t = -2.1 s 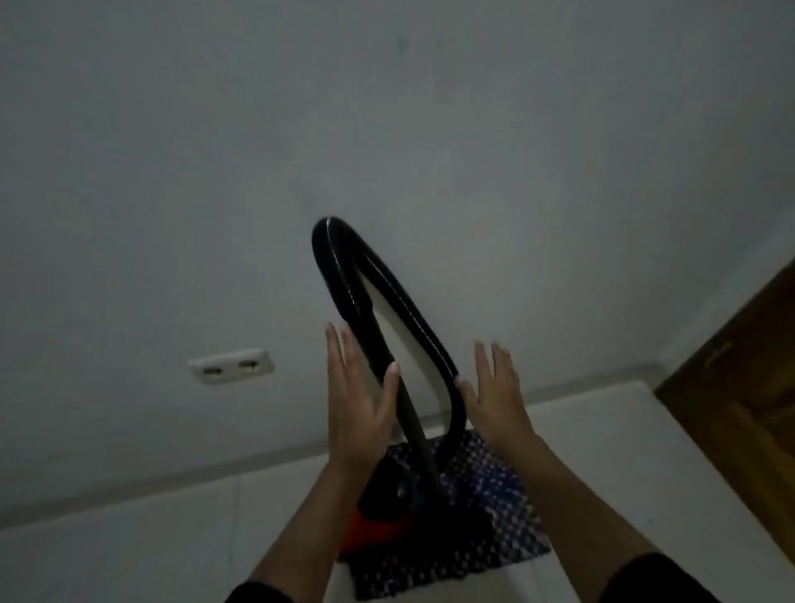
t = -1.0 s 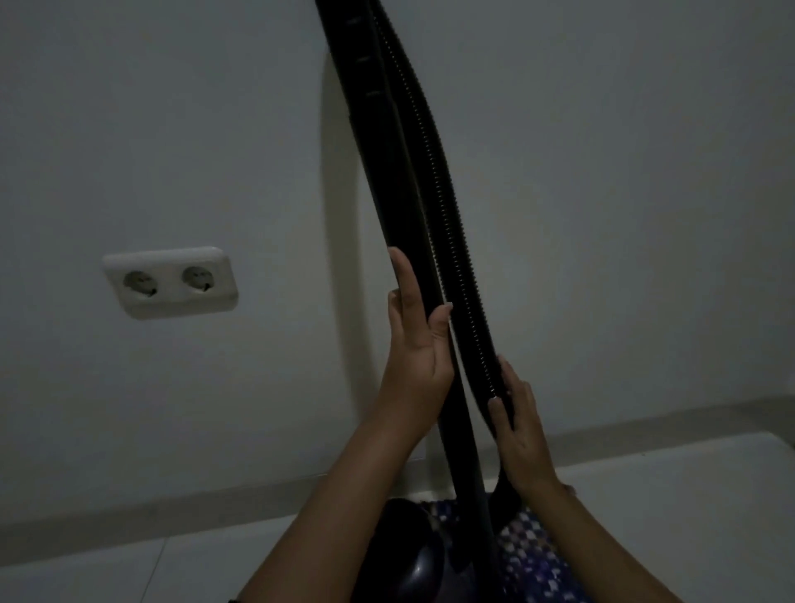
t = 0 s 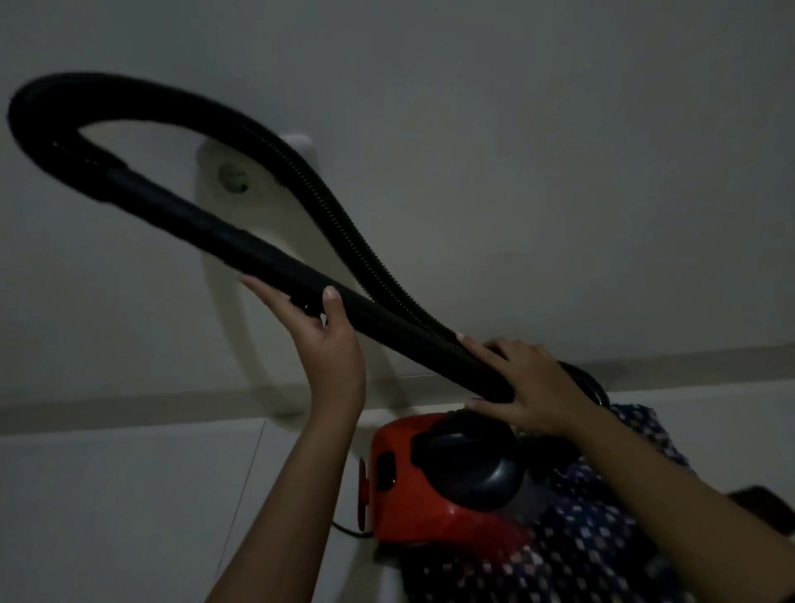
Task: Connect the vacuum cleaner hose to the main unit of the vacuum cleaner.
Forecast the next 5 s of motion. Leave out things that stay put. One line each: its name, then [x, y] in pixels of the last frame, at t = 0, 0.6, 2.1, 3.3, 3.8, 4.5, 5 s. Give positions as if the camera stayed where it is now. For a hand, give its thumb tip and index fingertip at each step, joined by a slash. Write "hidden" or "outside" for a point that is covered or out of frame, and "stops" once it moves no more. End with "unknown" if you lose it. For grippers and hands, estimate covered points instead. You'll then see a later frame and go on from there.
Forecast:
black vacuum wand with hose and floor nozzle: [447, 361] [473, 369] hidden hidden hidden outside outside
red and black vacuum cleaner main unit: [450, 485] [450, 485] outside hidden outside outside outside
left hand: [329, 285]/[239, 271] [387, 374]/[356, 343] unknown
right hand: [466, 404]/[462, 328] [492, 398]/[480, 317] unknown

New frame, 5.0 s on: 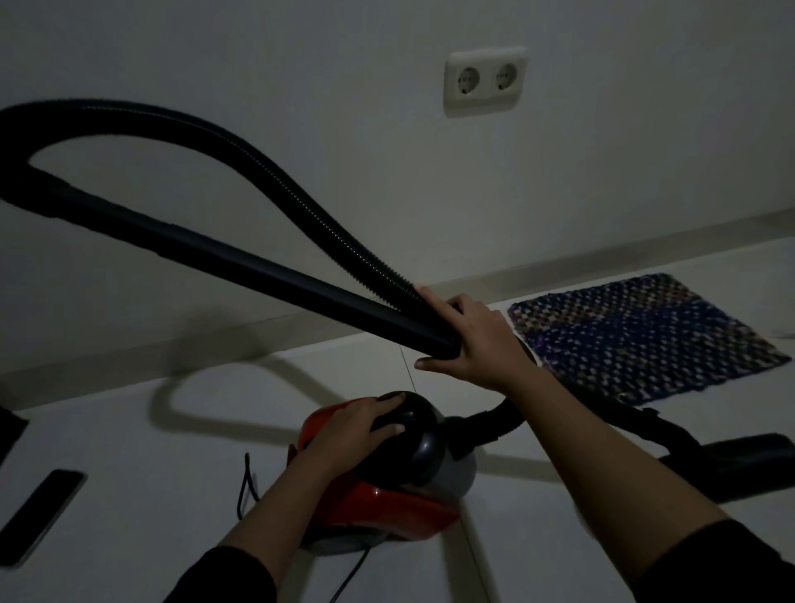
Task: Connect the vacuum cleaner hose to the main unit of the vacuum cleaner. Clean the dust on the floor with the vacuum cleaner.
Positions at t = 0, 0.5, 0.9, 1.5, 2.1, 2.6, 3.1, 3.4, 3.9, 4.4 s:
black vacuum wand with hose and floor nozzle: [422, 336] [411, 343] [392, 351] [389, 349] [383, 356] [385, 357] [410, 332] [412, 335] [440, 363] [523, 401]
left hand: [402, 422]/[402, 387] [364, 409]/[369, 393] [321, 434]/[321, 431] [323, 439]/[315, 428] [323, 440]/[314, 429] [320, 430]/[315, 430] [375, 308]/[376, 285] [395, 339]/[378, 313] [438, 369]/[425, 339] [512, 412]/[501, 393]
right hand: [416, 360]/[419, 280] [401, 365]/[407, 288] [387, 370]/[391, 298] [383, 366]/[387, 300] [375, 369]/[379, 304] [377, 372]/[382, 304] [401, 356]/[410, 280] [414, 363]/[421, 283] [462, 362]/[466, 318] [580, 371]/[625, 406]

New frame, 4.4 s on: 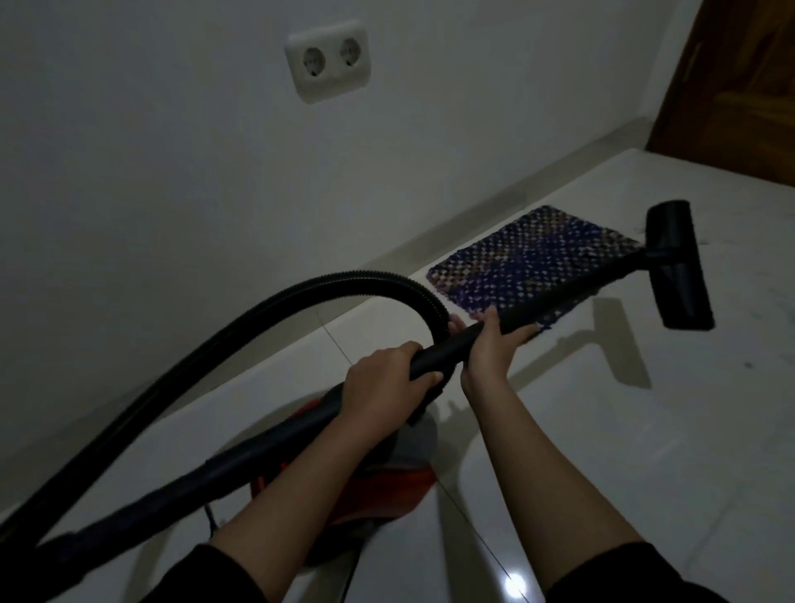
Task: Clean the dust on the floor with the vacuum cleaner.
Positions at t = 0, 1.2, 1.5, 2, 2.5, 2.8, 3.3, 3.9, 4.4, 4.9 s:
black vacuum wand with hose and floor nozzle: [450, 352] [659, 422] [640, 389] [519, 365] [573, 338] [657, 318] [782, 225] [735, 132] [700, 110] [702, 100]
left hand: [440, 365]/[427, 352] [734, 461]/[681, 382] [682, 417]/[638, 365] [514, 359]/[527, 331] [610, 302]/[608, 302] [697, 286]/[671, 294] outside [770, 81]/[753, 99] [733, 54]/[731, 62] [736, 45]/[723, 63]
right hand: [489, 309]/[534, 327] [621, 390]/[641, 400] [627, 373]/[621, 387] [527, 336]/[538, 345] [575, 319]/[575, 320] [641, 292]/[643, 294] [740, 221]/[731, 233] [707, 144]/[704, 157] [672, 126]/[671, 142] [676, 112]/[679, 130]

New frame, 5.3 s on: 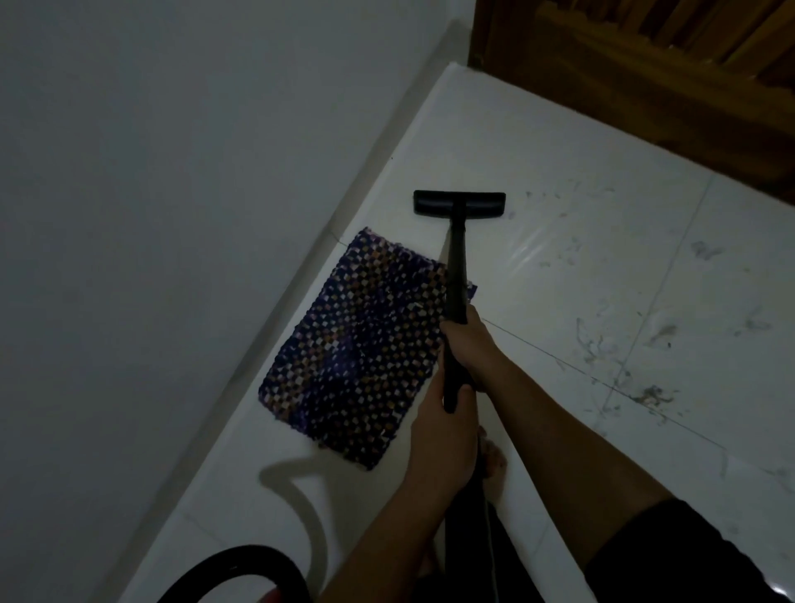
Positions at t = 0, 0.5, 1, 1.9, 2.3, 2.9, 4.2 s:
black vacuum wand with hose and floor nozzle: [453, 367] [528, 319] [603, 258] [610, 289] [580, 351] [556, 509] outside
left hand: [469, 383]/[466, 357] [548, 324]/[554, 308] [630, 255]/[621, 240] [640, 289]/[628, 274] [606, 366]/[596, 350] [594, 562]/[581, 513] outside
right hand: [441, 319]/[453, 301] [515, 284]/[524, 269] [593, 227]/[598, 222] [600, 256]/[603, 250] [568, 313]/[569, 304] [546, 452]/[551, 432] outside/[576, 591]

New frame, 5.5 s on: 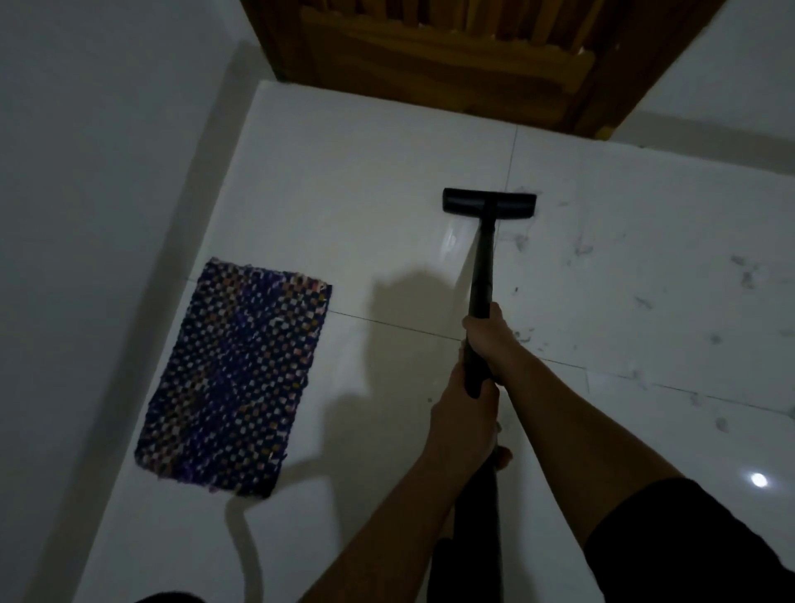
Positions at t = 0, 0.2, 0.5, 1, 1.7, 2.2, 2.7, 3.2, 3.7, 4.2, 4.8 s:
black vacuum wand with hose and floor nozzle: [476, 358] [488, 326] [500, 294] [529, 281] [512, 378] [474, 482] [489, 577] outside outside outside outside
left hand: [491, 373]/[489, 354] [503, 335]/[509, 328] [514, 297]/[519, 287] [547, 279]/[551, 275] [533, 397]/[534, 382] [489, 535]/[488, 497] outside/[501, 601] outside outside outside outside
right hand: [468, 322]/[479, 304] [480, 292]/[491, 275] [492, 259]/[503, 245] [520, 250]/[529, 238] [507, 337]/[520, 319] [468, 427]/[484, 403] [476, 509]/[495, 472] outside/[479, 574] outside outside outside

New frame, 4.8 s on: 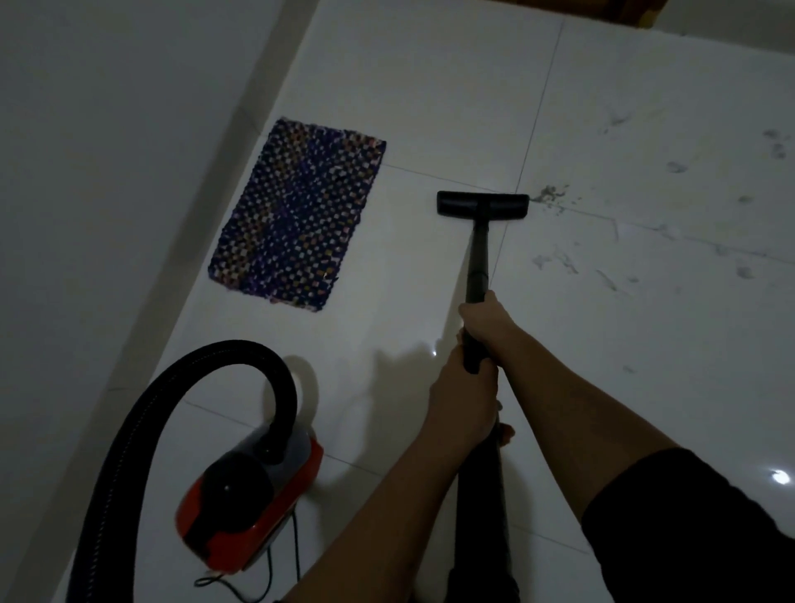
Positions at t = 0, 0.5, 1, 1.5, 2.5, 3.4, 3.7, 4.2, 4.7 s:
black vacuum wand with hose and floor nozzle: [473, 341] [507, 415] [509, 518] [541, 419] [594, 223] [646, 95] [662, 56] [685, 47] [737, 78]
left hand: [489, 351]/[490, 349] [524, 451]/[528, 440] [528, 566]/[531, 534] [565, 439]/[566, 419] [621, 205]/[620, 199] [675, 64]/[666, 71] [691, 24]/[691, 21] [717, 18]/[709, 22] [777, 47]/[760, 59]
right hand: [462, 310]/[478, 292] [496, 371]/[514, 349] [501, 458]/[523, 435] [527, 373]/[546, 354] [582, 201]/[598, 192] [637, 83]/[646, 83] [649, 49]/[659, 46] [675, 33]/[684, 33] [723, 66]/[730, 69]

